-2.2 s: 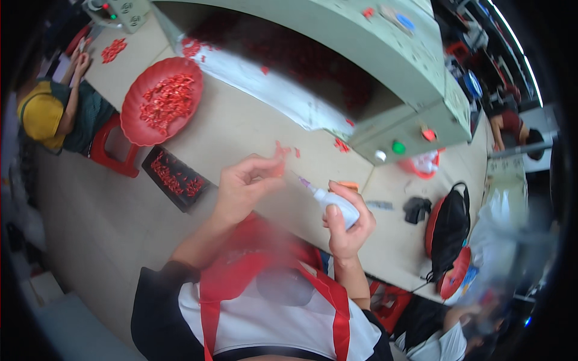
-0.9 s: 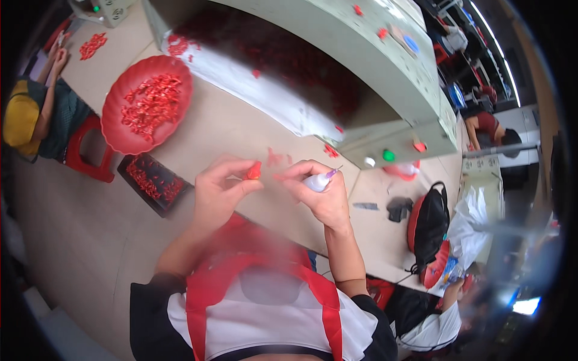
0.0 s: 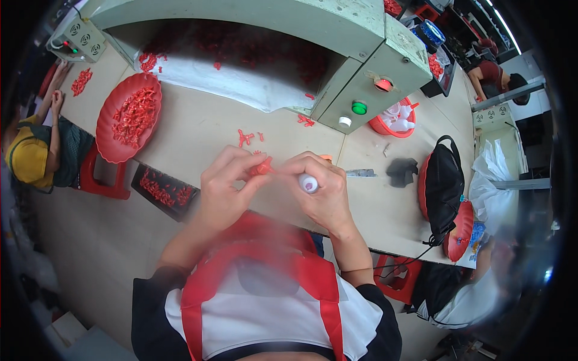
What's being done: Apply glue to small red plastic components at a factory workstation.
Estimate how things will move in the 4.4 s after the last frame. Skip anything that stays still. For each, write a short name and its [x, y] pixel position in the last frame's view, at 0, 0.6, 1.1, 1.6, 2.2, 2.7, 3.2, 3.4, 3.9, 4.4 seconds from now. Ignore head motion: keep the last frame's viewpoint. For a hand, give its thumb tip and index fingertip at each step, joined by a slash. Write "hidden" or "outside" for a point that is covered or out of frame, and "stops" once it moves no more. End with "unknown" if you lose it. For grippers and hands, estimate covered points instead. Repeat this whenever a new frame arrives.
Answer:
white glue bottle with purple nozzle: [308, 183] [310, 174] [305, 170] [302, 171] [289, 185] [286, 184] [320, 179] [327, 180] [306, 192] [330, 188]
orange and black striped cloth: [325, 158] [325, 158] [325, 158] [325, 158] [325, 158] [325, 158] [308, 169] [315, 165] [270, 173] [302, 176]
red plastic figure body: [262, 168] [260, 173] [261, 178] [260, 177] [260, 173] [259, 173] [256, 167] [259, 168] [271, 182] [282, 197]
left hand: [265, 177]/[263, 156] [266, 185]/[265, 161] [262, 189]/[267, 165] [261, 190]/[266, 169] [243, 162]/[267, 163] [243, 154]/[272, 161] [237, 156]/[264, 160] [240, 157]/[267, 161] [260, 177]/[281, 172] [272, 189]/[289, 190]
right hand: [287, 177]/[287, 173] [281, 181]/[287, 175] [276, 193]/[284, 180] [274, 192]/[280, 174] [269, 194]/[275, 163] [269, 194]/[272, 165] [303, 179]/[311, 165] [319, 180]/[325, 172] [285, 194]/[286, 175] [310, 190]/[309, 179]

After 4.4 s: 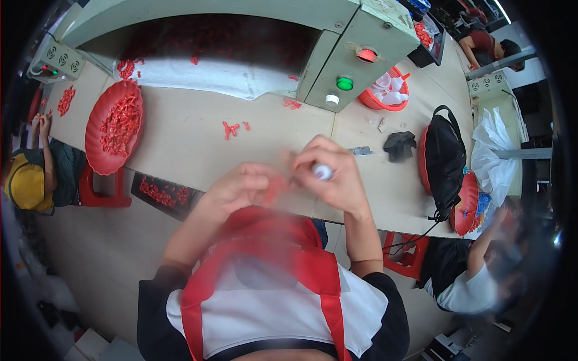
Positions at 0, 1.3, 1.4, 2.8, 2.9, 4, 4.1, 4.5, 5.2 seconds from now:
white glue bottle with purple nozzle: [322, 171] [320, 155] [320, 155] [318, 164] [319, 161] [344, 158] [340, 154] [323, 155] [311, 205]
orange and black striped cloth: [291, 162] [304, 146] [304, 146] [312, 148] stops
red plastic figure body: [273, 187] [254, 165] [254, 165] [269, 156] [264, 152] hidden hidden hidden hidden
red plastic figure body: hidden hidden hidden hidden hidden hidden [222, 46] [256, 141] [250, 158]
left hand: [261, 179]/[280, 178] [237, 153]/[265, 154] [236, 154]/[265, 155] [264, 160]/[262, 140] [257, 156]/[253, 135] [227, 53]/[227, 46] [228, 54]/[227, 49] [251, 146]/[253, 123] [250, 171]/[248, 139]
right hand: [301, 176]/[297, 164] [312, 147]/[317, 146] [312, 147]/[318, 146] [289, 158]/[287, 149] [292, 156]/[290, 147] [330, 150]/[333, 147] [323, 148]/[325, 143] [311, 163]/[325, 138] [293, 206]/[308, 184]

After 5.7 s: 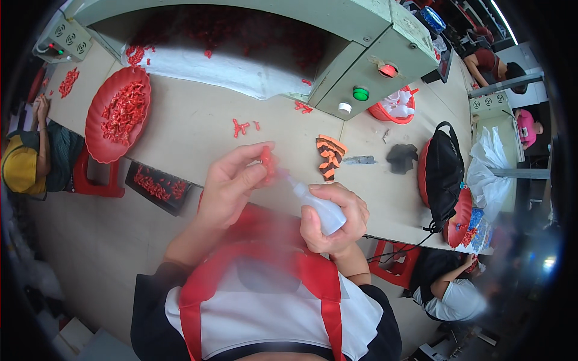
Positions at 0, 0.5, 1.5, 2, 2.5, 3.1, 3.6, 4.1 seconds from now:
white glue bottle with purple nozzle: [321, 209] [321, 209] [322, 209] [319, 210] [313, 137] [305, 117] [317, 143] [286, 184]
red plastic figure body: [267, 164] [267, 165] [267, 165] [266, 166] [237, 147] [237, 147] [251, 152] [260, 152]
small red plastic limb: hidden hidden hidden hidden hidden [283, 114] [284, 138] hidden
left hand: [260, 166]/[268, 145] [260, 167]/[268, 145] [258, 168]/[270, 147] [258, 169]/[266, 146] [230, 148]/[235, 130] [230, 150]/[236, 133] [244, 152]/[250, 138] [257, 160]/[259, 141]

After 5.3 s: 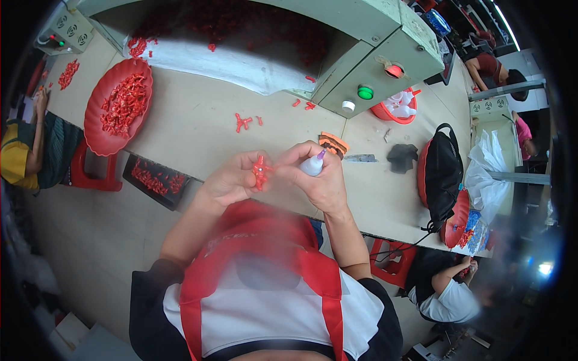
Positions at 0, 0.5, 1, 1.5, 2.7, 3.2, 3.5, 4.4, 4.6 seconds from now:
white glue bottle with purple nozzle: [312, 164] [316, 163] [315, 162] [319, 185] [313, 199] [308, 196] [286, 140] [304, 161] [306, 167]
red plastic figure body: [260, 172] [263, 173] [262, 173] [253, 147] [256, 153] [250, 153] [214, 143] [253, 153] [256, 157]
small red plastic limb: [259, 120] [259, 120] [259, 120] [259, 120] [259, 120] [259, 120] [259, 120] [262, 158] [265, 161]
left hand: [249, 178]/[266, 164] [263, 186]/[269, 166] [255, 182]/[271, 163] [261, 161]/[256, 138] [262, 166]/[258, 146] [253, 165]/[250, 142] [225, 155]/[217, 136] [256, 163]/[251, 142] [256, 164]/[254, 143]
right hand: [280, 169]/[286, 162] [284, 171]/[290, 161] [282, 170]/[290, 154] [305, 189]/[319, 165] [300, 193]/[307, 177] [296, 189]/[301, 173] [285, 145]/[284, 130] [269, 165]/[272, 159] [271, 169]/[275, 162]

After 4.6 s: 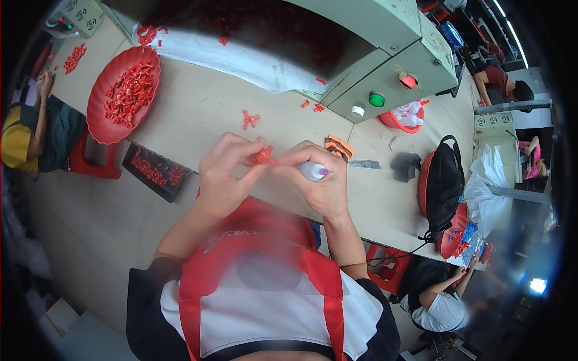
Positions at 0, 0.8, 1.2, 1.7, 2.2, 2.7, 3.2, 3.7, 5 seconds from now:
white glue bottle with purple nozzle: [313, 171] [322, 173] [311, 169] [292, 160] [285, 173] [309, 191] [322, 184] [334, 158] [346, 165]
red plastic figure body: [263, 156] [273, 163] [269, 163] [261, 151] [260, 149] [267, 151] [268, 147] [268, 146] [275, 151]
left hand: [263, 163]/[262, 142] [277, 169]/[276, 149] [268, 169]/[270, 152] [256, 165]/[266, 147] [256, 160]/[261, 143] [251, 148]/[272, 140] [245, 141]/[272, 138] [247, 140]/[271, 137] [277, 166]/[283, 148]
right hand: [277, 170]/[283, 163] [286, 175]/[292, 167] [281, 175]/[287, 169] [270, 168]/[277, 162] [275, 166]/[281, 161] [291, 175]/[295, 165] [304, 166]/[311, 162] [327, 157]/[333, 152] [337, 162]/[341, 150]

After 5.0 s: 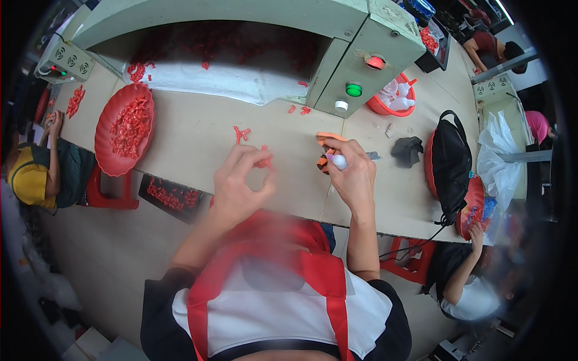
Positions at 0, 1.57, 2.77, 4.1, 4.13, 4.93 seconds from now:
white glue bottle with purple nozzle: [338, 161] [324, 164] [328, 164] [335, 164] [334, 163] [319, 214]
orange and black striped cloth: [328, 149] [339, 144] stops
red plastic figure body: hidden hidden hidden [239, 110] [246, 121] [270, 165]
left hand: [269, 173]/[270, 155] [240, 148]/[264, 146] [239, 147]/[253, 141] [224, 101]/[235, 94] [233, 113]/[247, 105] [259, 163]/[267, 147]
right hand: [329, 160]/[330, 147] [319, 159]/[322, 154] [322, 160]/[324, 153] [322, 162]/[334, 144] [320, 164]/[333, 144] [302, 208]/[311, 192]

